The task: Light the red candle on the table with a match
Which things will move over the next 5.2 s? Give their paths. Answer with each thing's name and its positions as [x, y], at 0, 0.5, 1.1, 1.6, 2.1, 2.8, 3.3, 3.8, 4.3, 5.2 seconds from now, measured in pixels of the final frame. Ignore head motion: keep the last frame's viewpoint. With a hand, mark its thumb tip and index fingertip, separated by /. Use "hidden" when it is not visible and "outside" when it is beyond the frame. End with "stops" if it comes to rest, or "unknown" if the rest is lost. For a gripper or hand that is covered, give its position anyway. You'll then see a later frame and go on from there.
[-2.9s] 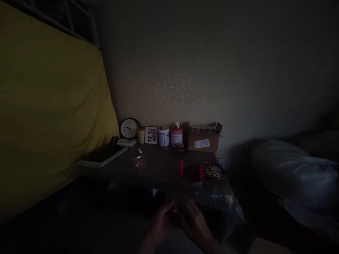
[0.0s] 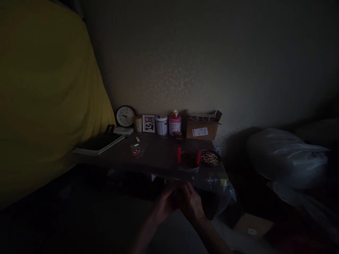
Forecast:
small brown matchbox: [176, 193] [175, 197] [173, 207] [174, 206] [174, 204] [172, 199] [173, 199] [174, 199] [173, 198] [173, 192]
left hand: [175, 185]/[181, 185] [173, 188]/[179, 190] [174, 195]/[179, 201] [175, 196]/[178, 205] [174, 194]/[179, 199] [171, 190]/[178, 191] [171, 190]/[178, 185] [172, 191]/[179, 182] [171, 190]/[178, 182] [169, 187]/[172, 177]
right hand: [180, 191]/[177, 191] [185, 186]/[180, 186] [183, 199]/[179, 200] [183, 200]/[178, 198] [184, 196]/[184, 200] [187, 189]/[186, 189] [190, 186]/[187, 181] [190, 184]/[190, 181] [192, 180]/[192, 182] [175, 200]/[176, 181]

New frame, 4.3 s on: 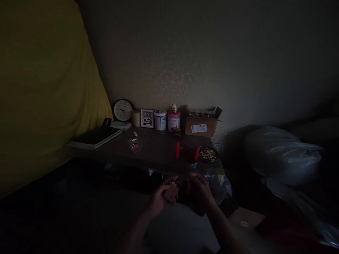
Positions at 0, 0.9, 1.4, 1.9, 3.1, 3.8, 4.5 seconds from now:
small brown matchbox: [171, 193] [171, 188] [171, 188] [172, 189] [170, 186] [172, 185] [172, 183]
left hand: [169, 185]/[176, 177] [167, 182]/[171, 172] [168, 182]/[171, 176] [169, 181]/[172, 180] [172, 183]/[175, 178] [173, 182]/[175, 178] [174, 179]/[176, 175]
right hand: [190, 176]/[190, 178] [173, 195]/[175, 176] [173, 195]/[173, 179] [174, 194]/[174, 179] [190, 177]/[187, 177] [187, 178]/[184, 177] [186, 180]/[182, 177]

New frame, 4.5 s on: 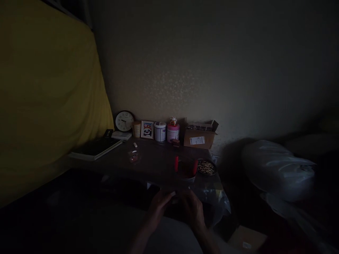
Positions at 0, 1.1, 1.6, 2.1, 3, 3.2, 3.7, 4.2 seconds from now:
small brown matchbox: [171, 198] [171, 197] [166, 198] [167, 197] [163, 188] [162, 191] stops
wooden matchstick: hidden hidden hidden hidden [191, 181] [189, 180] [186, 171] [182, 161]
left hand: [172, 194]/[174, 189] [172, 195]/[175, 189] [169, 194]/[171, 188] [168, 193]/[169, 189] [163, 184]/[165, 182] stops
right hand: [184, 194]/[180, 192] [182, 198]/[179, 194] [180, 198]/[176, 193] [185, 194]/[184, 189] [196, 185]/[193, 183] [194, 183]/[192, 182] [191, 172]/[190, 172] [187, 163]/[186, 163]

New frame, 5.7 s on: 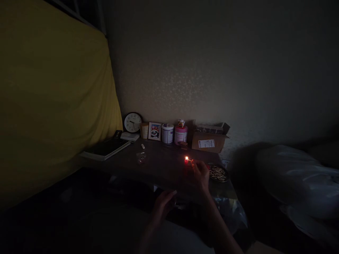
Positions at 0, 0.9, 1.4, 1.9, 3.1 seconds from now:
small brown matchbox: [171, 200] [172, 201] [174, 202] [174, 202] [182, 206]
wooden matchstick: [189, 160] [224, 180] [238, 180] [231, 181] hidden
left hand: [174, 193]/[174, 191] [175, 194]/[175, 192] [176, 195]/[177, 194] [177, 195]/[177, 194] [184, 205]/[181, 203]
right hand: [193, 162]/[192, 163] [225, 181]/[227, 182] [248, 187]/[244, 186] [236, 183]/[236, 184] [196, 201]/[194, 204]

